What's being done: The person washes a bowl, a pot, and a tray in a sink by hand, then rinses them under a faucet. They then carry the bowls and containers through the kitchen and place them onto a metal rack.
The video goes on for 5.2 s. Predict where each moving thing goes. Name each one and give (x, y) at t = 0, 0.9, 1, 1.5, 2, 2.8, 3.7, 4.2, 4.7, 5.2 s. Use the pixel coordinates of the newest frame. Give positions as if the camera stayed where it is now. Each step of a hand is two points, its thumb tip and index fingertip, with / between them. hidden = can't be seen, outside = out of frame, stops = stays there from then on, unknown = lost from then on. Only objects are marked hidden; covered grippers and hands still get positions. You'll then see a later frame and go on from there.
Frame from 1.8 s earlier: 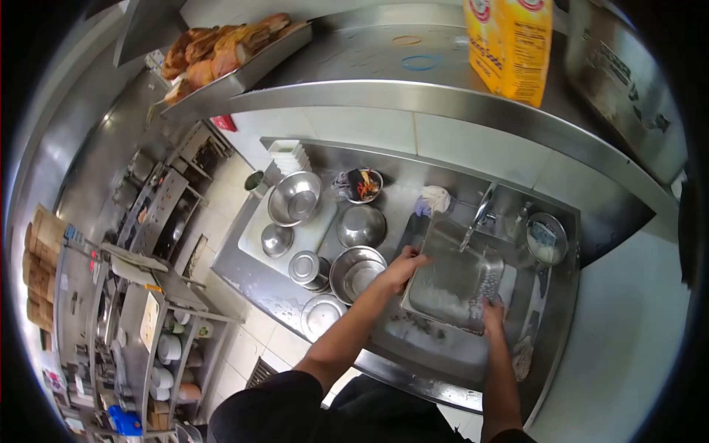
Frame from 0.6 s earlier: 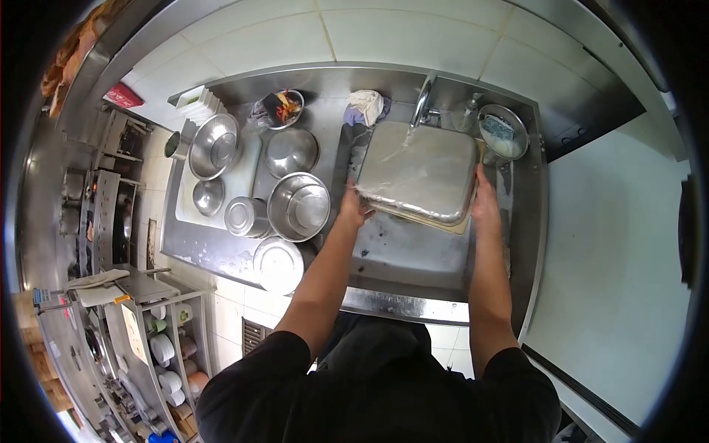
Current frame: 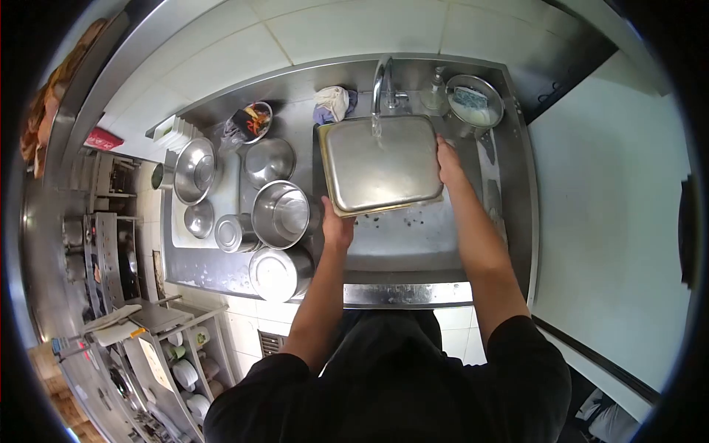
rectangular steel tray: (381, 164) (393, 173) (388, 169) (390, 172) (356, 171) (436, 169) (360, 156) (395, 175) (389, 192) (365, 197)
left hand: (325, 198)/(343, 189) (389, 170)/(362, 150) (374, 170)/(348, 146) (354, 173)/(355, 166) (315, 169)/(313, 165) (384, 166)/(385, 168) (341, 195)/(328, 183) (370, 218)/(341, 208) (367, 207)/(349, 183) (336, 228)/(317, 203)
right hand: (440, 133)/(432, 139) (375, 140)/(373, 145) (371, 134)/(368, 140) (356, 119)/(352, 125) (410, 156)/(414, 161) (484, 167)/(484, 167) (398, 161)/(396, 158) (415, 137)/(420, 133) (385, 150)/(379, 141) (398, 105)/(400, 108)

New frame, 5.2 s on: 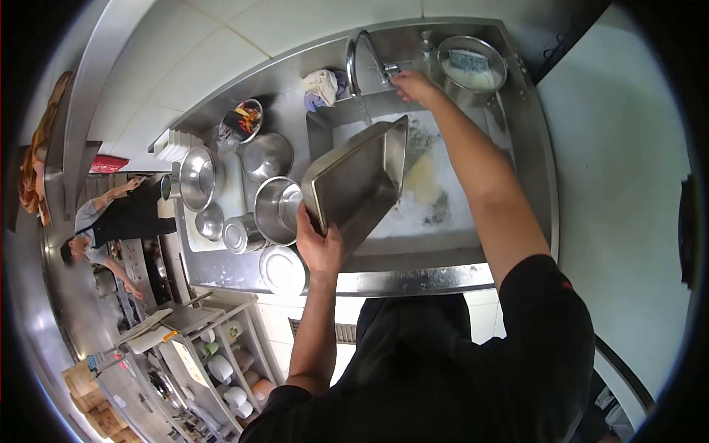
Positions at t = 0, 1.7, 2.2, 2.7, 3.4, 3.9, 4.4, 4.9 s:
round steel pot: (279, 210) (279, 210) (279, 212) (245, 223) (253, 277) (266, 289) (287, 276) (325, 257)
round steel pot: (284, 270) (284, 270) (284, 270) (284, 270) (287, 294) (316, 272) (347, 249) (379, 226)

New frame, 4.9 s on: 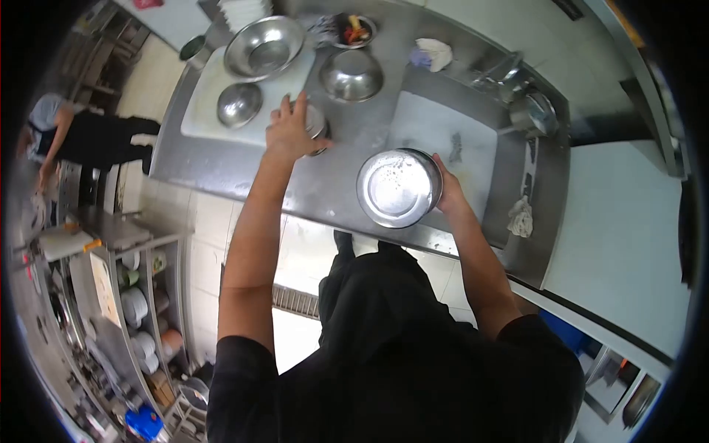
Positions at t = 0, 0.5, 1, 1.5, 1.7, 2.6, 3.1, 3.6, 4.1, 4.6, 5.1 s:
round steel pot: (397, 188) (484, 108) (480, 120) (413, 214) (346, 271) (245, 305) (215, 328) hidden hidden hidden hidden
round steel pot: (434, 184) (480, 141) (486, 143) (442, 115) (365, 139) (226, 279) hidden hidden hidden hidden hidden
short stack of small steel containers: (312, 127) (321, 139) (302, 199) (288, 280) (302, 294) (290, 410) (272, 441) outside outside outside outside
left hand: (322, 138)/(301, 93) (339, 148)/(300, 109) (321, 212)/(268, 197) (259, 331)/(267, 302) (273, 346)/(282, 321) (299, 442)/(282, 436) outside outside outside outside outside
right hand: (438, 156)/(425, 160) (514, 122)/(498, 118) (510, 119)/(501, 117) (437, 109)/(444, 114) (328, 158)/(365, 155) (212, 309)/(211, 293) (212, 338)/(209, 325) (219, 379)/(214, 370) (219, 398)/(214, 391) (221, 415)/(219, 410) (219, 437)/(218, 433)

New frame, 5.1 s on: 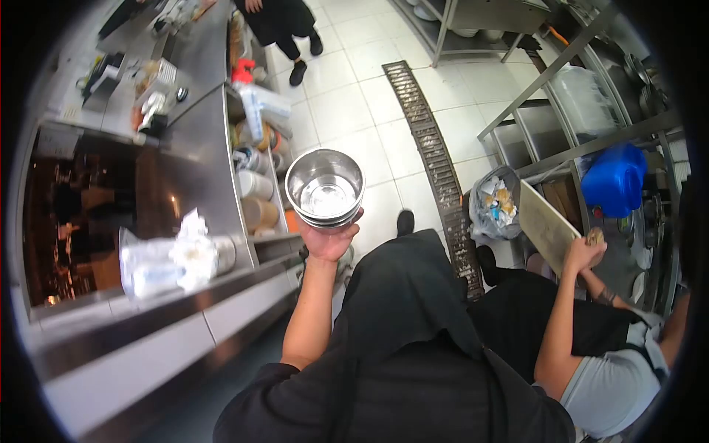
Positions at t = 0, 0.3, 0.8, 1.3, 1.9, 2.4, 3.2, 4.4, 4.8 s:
round steel pot: hidden hidden (484, 169) (517, 13) hidden hidden hidden hidden hidden
round steel pot: hidden hidden (501, 164) (547, 20) hidden hidden hidden hidden hidden
short stack of small steel containers: (325, 189) (345, 103) (365, 36) outside outside outside (577, 7) hidden hidden
left hand: (298, 201)/(338, 182) (324, 97)/(362, 90) (341, 17)/(367, 17) outside outside outside outside/(579, 5) unknown
right hand: (476, 267)/(479, 267) (455, 266)/(456, 269) (499, 139)/(506, 152) (556, 19)/(547, 24) unknown

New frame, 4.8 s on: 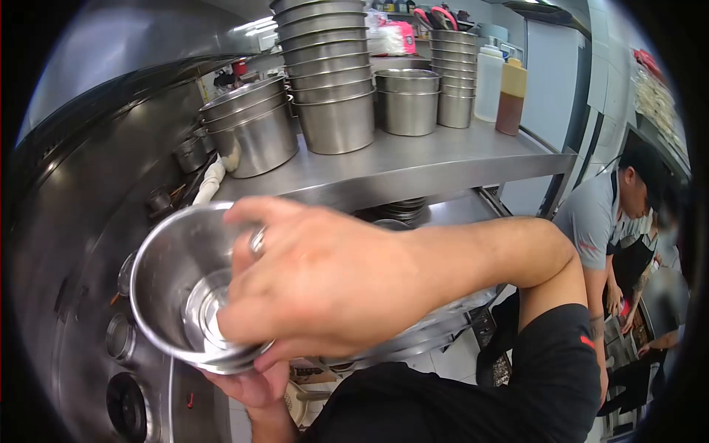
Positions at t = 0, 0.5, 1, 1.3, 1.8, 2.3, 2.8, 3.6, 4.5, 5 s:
short stack of small steel containers: (205, 288) (479, 116) (479, 115) (479, 115) (479, 115) (461, 108) (458, 102) (588, 132) hidden hidden
tall stack of small steel containers: (455, 78) (455, 78) (451, 68) (454, 62) (487, 40) (461, 50) (456, 53) (592, 112) hidden hidden
left hand: (199, 361)/(222, 310) (212, 354)/(215, 293) (239, 350)/(246, 318) (253, 367)/(268, 350) (257, 348)/(276, 333) (282, 341)/(303, 327) (328, 362)/(329, 358) (413, 361)/(407, 362) (502, 320)/(497, 325) (514, 287)/(513, 292)
right hand: (276, 354)/(254, 330) (482, 108)/(488, 93) (450, 54)/(465, 38) (450, 46)/(466, 36) outside (457, 23)/(474, 6) (464, 21)/outside (629, 241)/(616, 217) (587, 226)/(587, 224) (574, 336)/(572, 342)

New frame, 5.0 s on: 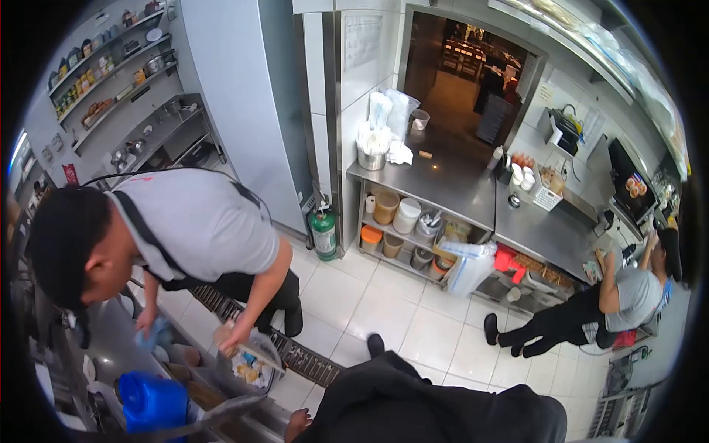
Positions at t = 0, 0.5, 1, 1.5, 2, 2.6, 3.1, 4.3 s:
left hand: (311, 407)/(314, 412) (299, 343)/(299, 347) (309, 353)/(315, 358) (217, 270)/(221, 275) (211, 255)/(215, 260) (162, 211)/(164, 214) (167, 197)/(170, 202) (146, 134)/(141, 135)
right hand: (440, 397)/(442, 402) (385, 229)/(386, 231) (341, 243)/(346, 247) (274, 208)/(279, 211) (225, 177)/(228, 180) (219, 169)/(224, 170) (215, 159)/(218, 161) (154, 129)/(156, 134)

